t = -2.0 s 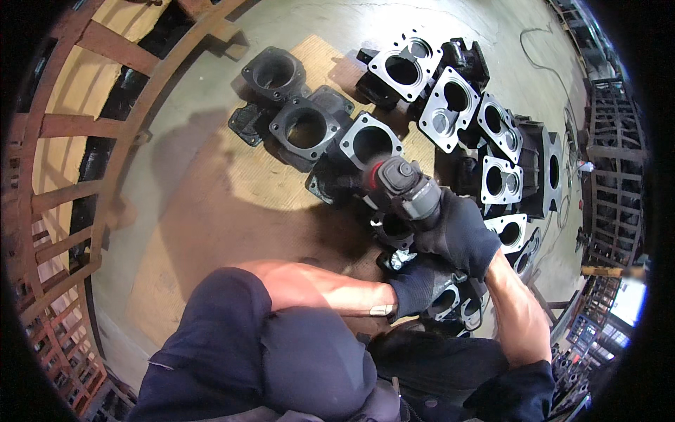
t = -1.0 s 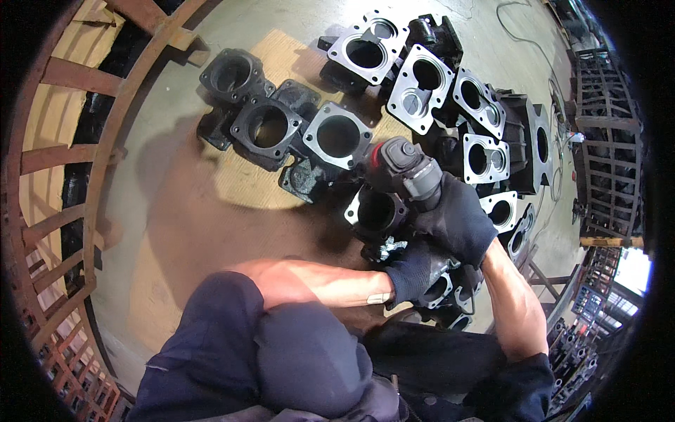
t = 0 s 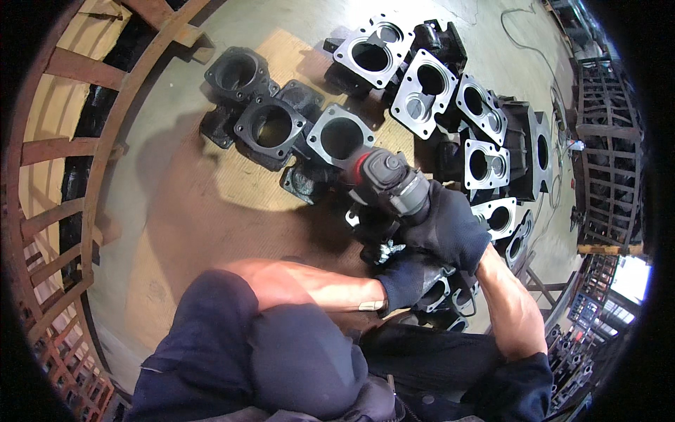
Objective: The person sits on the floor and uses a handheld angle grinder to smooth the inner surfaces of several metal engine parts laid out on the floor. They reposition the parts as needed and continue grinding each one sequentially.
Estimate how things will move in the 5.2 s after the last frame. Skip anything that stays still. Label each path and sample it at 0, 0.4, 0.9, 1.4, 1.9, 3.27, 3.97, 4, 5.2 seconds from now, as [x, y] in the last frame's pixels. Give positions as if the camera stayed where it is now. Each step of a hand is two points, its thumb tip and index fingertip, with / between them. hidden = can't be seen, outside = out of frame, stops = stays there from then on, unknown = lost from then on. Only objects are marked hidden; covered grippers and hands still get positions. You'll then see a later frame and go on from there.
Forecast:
gray and black angle grinder: [403, 190] [388, 138] [372, 157] [338, 147] [292, 140] [290, 134] [288, 126] [288, 123] [302, 104]
left hand: [448, 269]/[449, 261] [441, 224]/[441, 217] [435, 238]/[436, 229] [416, 235]/[422, 223] [381, 229]/[387, 201] [375, 208]/[379, 192] [374, 208]/[378, 189] [371, 206]/[375, 187] [384, 183]/[383, 161]
right hand: [411, 227]/[419, 195] [400, 180]/[406, 155] [374, 197]/[388, 166] [358, 190]/[363, 155] [313, 185]/[320, 151] [307, 179]/[316, 146] [307, 169]/[316, 139] [306, 166]/[315, 135] [316, 144]/[326, 113]

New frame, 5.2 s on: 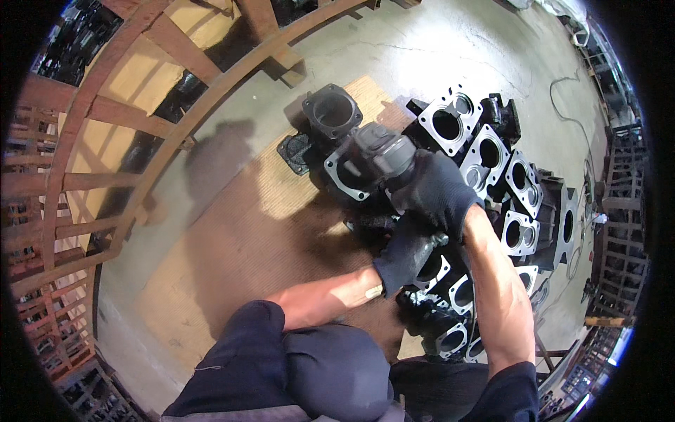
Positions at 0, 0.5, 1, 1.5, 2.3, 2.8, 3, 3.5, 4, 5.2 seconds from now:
gray and black angle grinder: [389, 157] [369, 178] [367, 184] [404, 208] [421, 190] [411, 189] [417, 186] [414, 204] [413, 203] [410, 217]
left hand: [441, 239]/[441, 220] [426, 260]/[431, 238] [424, 264]/[429, 253] [444, 289]/[452, 283] [460, 266]/[460, 260] [453, 265]/[457, 258] [453, 262]/[456, 260] [449, 282]/[456, 275] [450, 285]/[452, 285] [452, 292]/[459, 286]
right hand: [400, 197]/[409, 172] [383, 222]/[393, 195] [383, 230]/[391, 203] [409, 248]/[422, 219] [420, 218]/[428, 197] [418, 216]/[426, 198] [420, 214]/[429, 195] [416, 239]/[423, 218] [414, 239]/[420, 217] [418, 252]/[427, 233]

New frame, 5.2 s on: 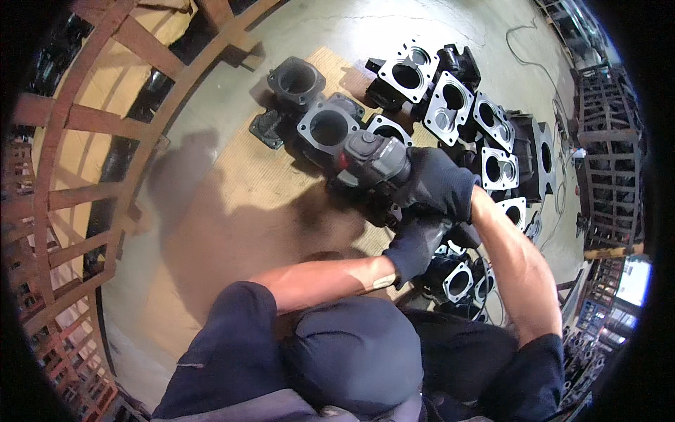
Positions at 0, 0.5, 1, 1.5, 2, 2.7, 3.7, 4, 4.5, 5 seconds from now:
gray and black angle grinder: [386, 162] [401, 128] [353, 162] [379, 132] [381, 123] [343, 74] [318, 78] [306, 75] [305, 80] [299, 78]
left hand: [444, 227]/[450, 221] [459, 195]/[456, 192] [409, 209]/[419, 210] [434, 187]/[435, 188] [446, 188]/[440, 180] [405, 138]/[406, 128] [392, 138]/[390, 131] [380, 129]/[382, 126] [382, 138]/[387, 138] [375, 138]/[383, 140]
right hand: [401, 192]/[405, 174] [415, 160]/[417, 149] [379, 190]/[376, 171] [397, 159]/[399, 147] [394, 150]/[397, 130] [346, 92]/[354, 83] [326, 99]/[332, 86] [315, 96]/[325, 85] [320, 104]/[325, 89] [314, 103]/[323, 88]

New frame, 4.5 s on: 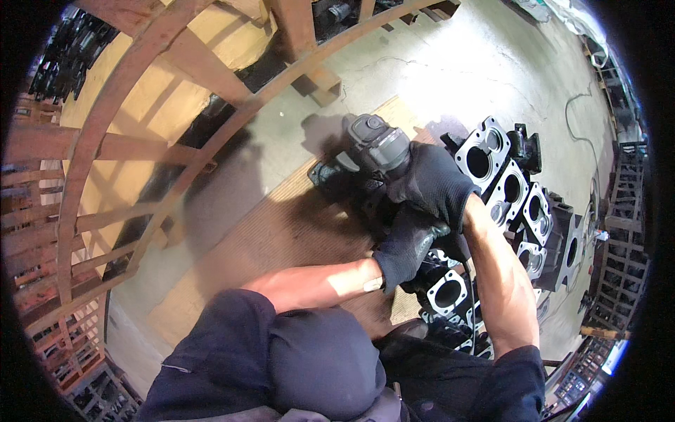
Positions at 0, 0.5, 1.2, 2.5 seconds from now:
gray and black angle grinder: [386, 149] [381, 143] [382, 151] [423, 191]
left hand: [443, 232]/[446, 230] [436, 226]/[441, 226] [440, 226]/[442, 216] [464, 271]/[464, 261]
right hand: [399, 189]/[405, 168] [394, 187]/[404, 166] [400, 183]/[407, 164] [426, 227]/[430, 202]

